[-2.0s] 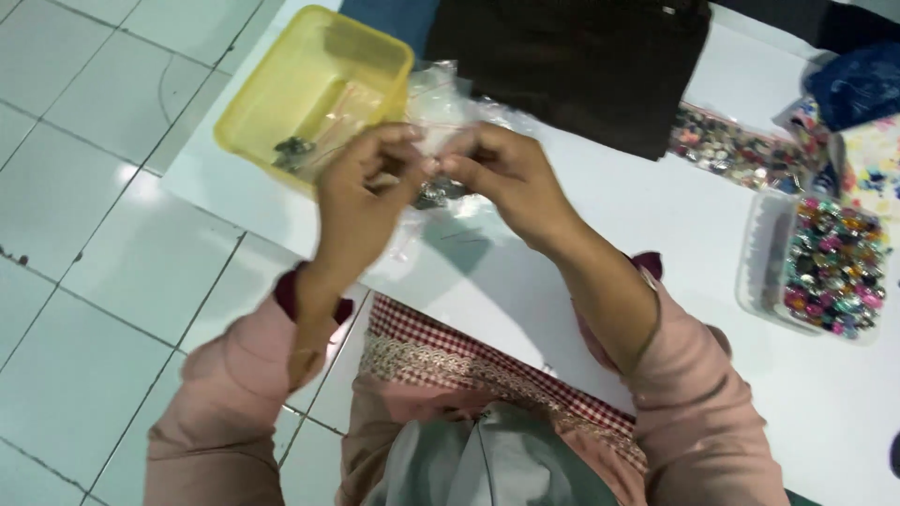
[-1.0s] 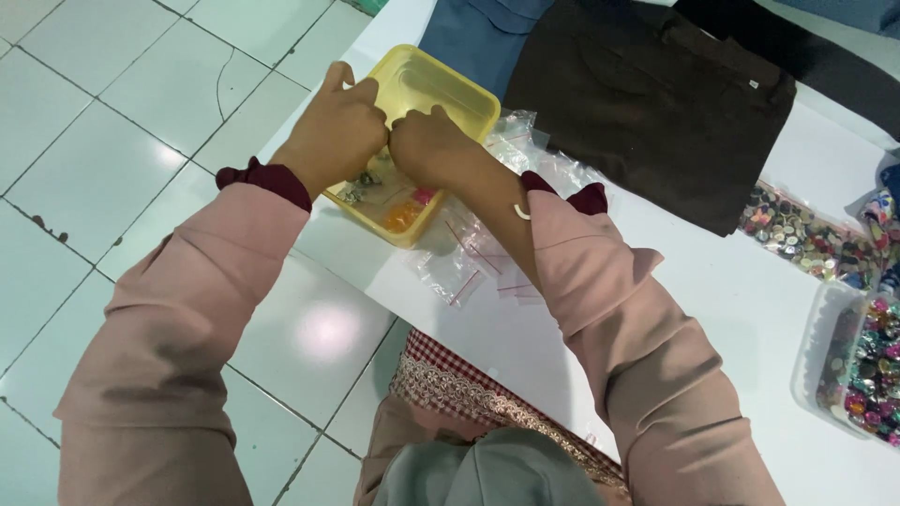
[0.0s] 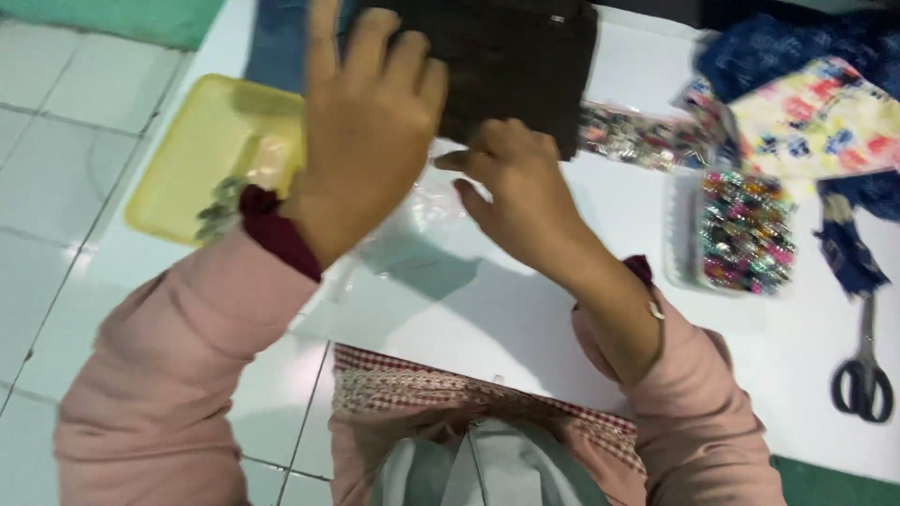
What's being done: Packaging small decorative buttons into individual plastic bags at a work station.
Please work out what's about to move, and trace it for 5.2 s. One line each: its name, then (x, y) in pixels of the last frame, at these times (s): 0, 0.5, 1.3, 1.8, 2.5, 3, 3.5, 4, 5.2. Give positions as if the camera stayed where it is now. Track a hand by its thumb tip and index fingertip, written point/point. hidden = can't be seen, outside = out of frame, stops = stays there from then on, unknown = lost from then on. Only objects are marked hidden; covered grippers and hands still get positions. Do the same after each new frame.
small orange button: hidden hidden hidden hidden hidden hidden (706, 194) (615, 176) (629, 173)
left hand: (432, 79)/(427, 68) (724, 199)/(730, 189) (744, 217)/(752, 200) (750, 209)/(762, 198) (760, 213)/(782, 195) (769, 207)/(776, 200) (695, 196)/(705, 188) (601, 181)/(612, 174) (784, 167)/(792, 155)
right hand: (463, 186)/(442, 164) (777, 207)/(772, 182) (779, 223)/(785, 202) (783, 221)/(786, 212) (768, 213)/(782, 205) (772, 203)/(784, 191) (788, 191)/(800, 184) (637, 184)/(638, 178) (798, 173)/(798, 153)

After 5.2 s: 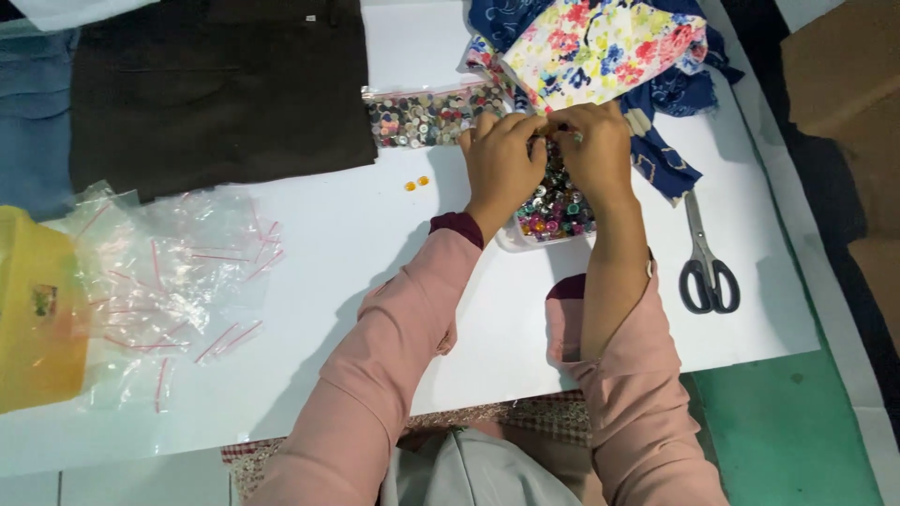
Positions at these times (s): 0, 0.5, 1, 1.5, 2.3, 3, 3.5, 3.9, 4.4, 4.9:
small orange button: hidden hidden (499, 146) (400, 187) (401, 191) (409, 184) stops
small orange button: hidden hidden (569, 134) (431, 178) (420, 188) (420, 180) stops
left hand: (540, 137)/(543, 124) (539, 138)/(544, 130) (510, 132)/(514, 121) (402, 184)/(405, 176) (397, 200)/(398, 178) (492, 160)/(502, 137) (503, 141)/(514, 129) (508, 150)/(521, 132) (511, 148)/(525, 132) (462, 179)/(462, 180)
right hand: (560, 136)/(549, 119) (556, 138)/(549, 125) (550, 127)/(546, 113) (430, 183)/(417, 173) (429, 197)/(414, 175) (576, 205)/(569, 181) (586, 187)/(575, 171) (574, 197)/(570, 184) (570, 197)/(570, 188) (528, 160)/(525, 156)

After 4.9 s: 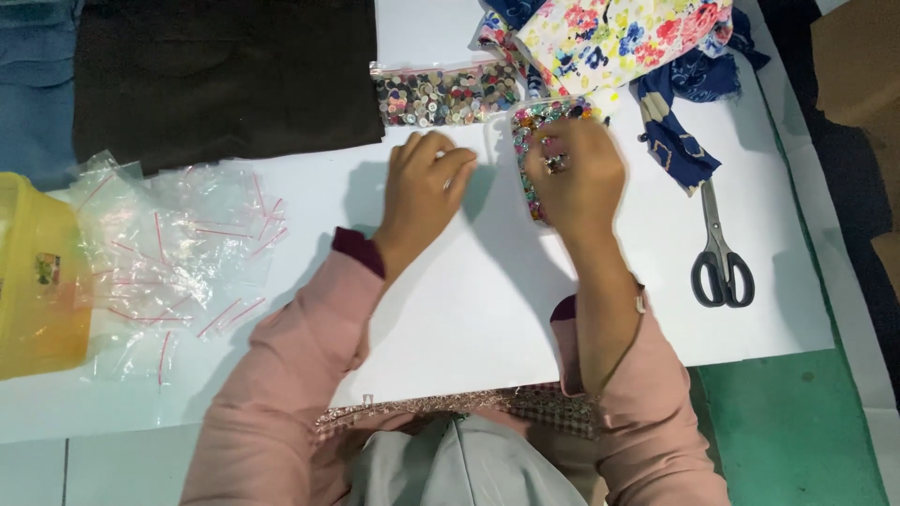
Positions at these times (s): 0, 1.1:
left hand: (472, 161)/(473, 162) (416, 195)/(413, 181)
right hand: (542, 142)/(539, 137) (446, 189)/(449, 192)

